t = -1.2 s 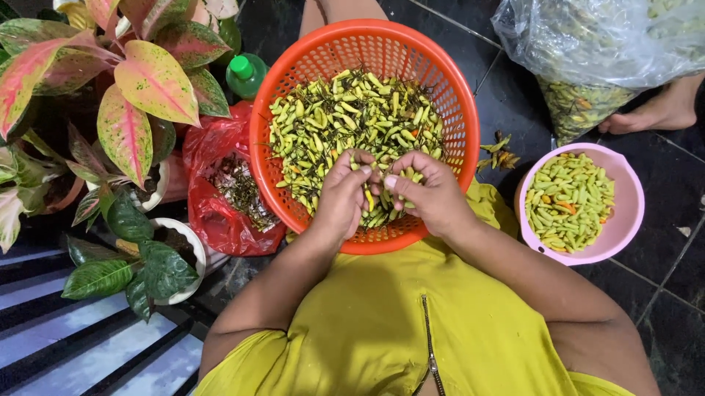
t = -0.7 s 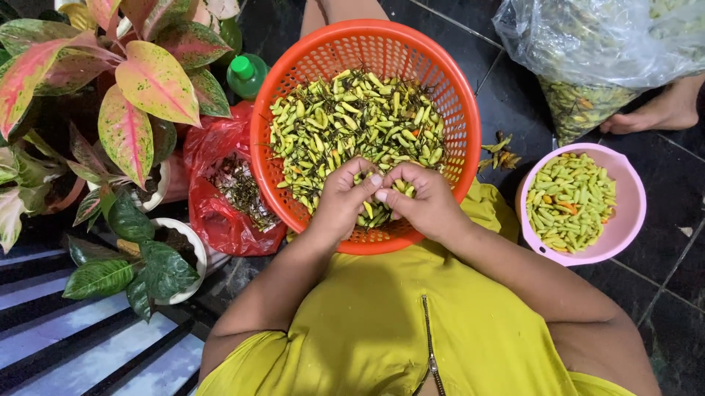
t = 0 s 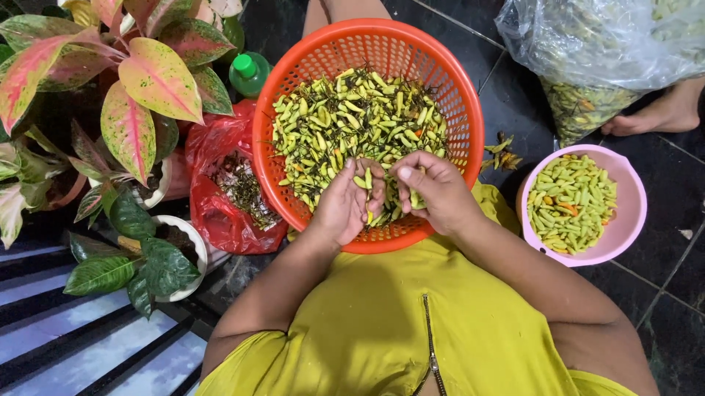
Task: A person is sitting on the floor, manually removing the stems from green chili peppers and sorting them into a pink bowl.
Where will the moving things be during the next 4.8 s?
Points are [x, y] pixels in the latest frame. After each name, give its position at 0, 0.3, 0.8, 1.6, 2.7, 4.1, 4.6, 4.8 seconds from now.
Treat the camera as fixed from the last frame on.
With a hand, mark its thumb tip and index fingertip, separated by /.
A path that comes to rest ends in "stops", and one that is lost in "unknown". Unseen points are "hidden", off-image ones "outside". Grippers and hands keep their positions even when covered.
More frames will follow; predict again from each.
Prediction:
handful of green chili peppers: [416, 198] [409, 184] [419, 177] [422, 193] [417, 182] [404, 184] [399, 199] [466, 200]
single green chili pepper: hidden hidden hidden [364, 183] [381, 173] hidden hidden hidden
left hand: [349, 159]/[378, 169] [363, 166]/[386, 151] [382, 182]/[386, 174] [354, 168]/[384, 165] [369, 166]/[369, 168] [376, 161]/[373, 150] [366, 185]/[367, 186] [266, 162]/[274, 164]
right hand: [401, 168]/[396, 170] [385, 186]/[380, 171] [398, 171]/[401, 165] [417, 158]/[415, 173] [390, 184]/[397, 184] [381, 187]/[389, 187] [379, 215]/[382, 207] [446, 192]/[448, 180]

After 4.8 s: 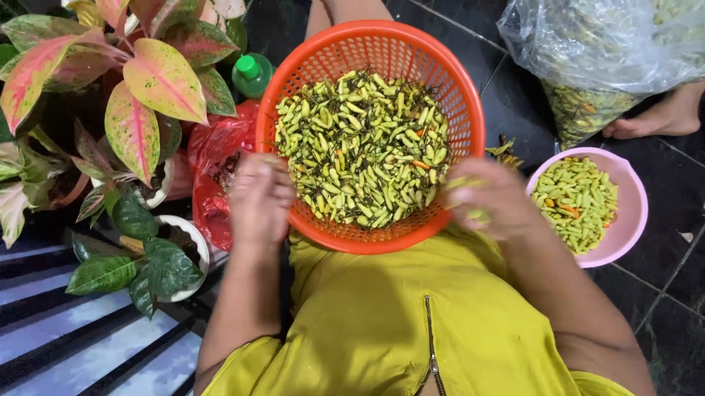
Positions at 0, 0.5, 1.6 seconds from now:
left hand: [270, 159]/[277, 162] [249, 175]/[246, 188] [403, 147]/[406, 147]
right hand: [451, 191]/[453, 179] [580, 218]/[575, 202] [479, 159]/[475, 147]

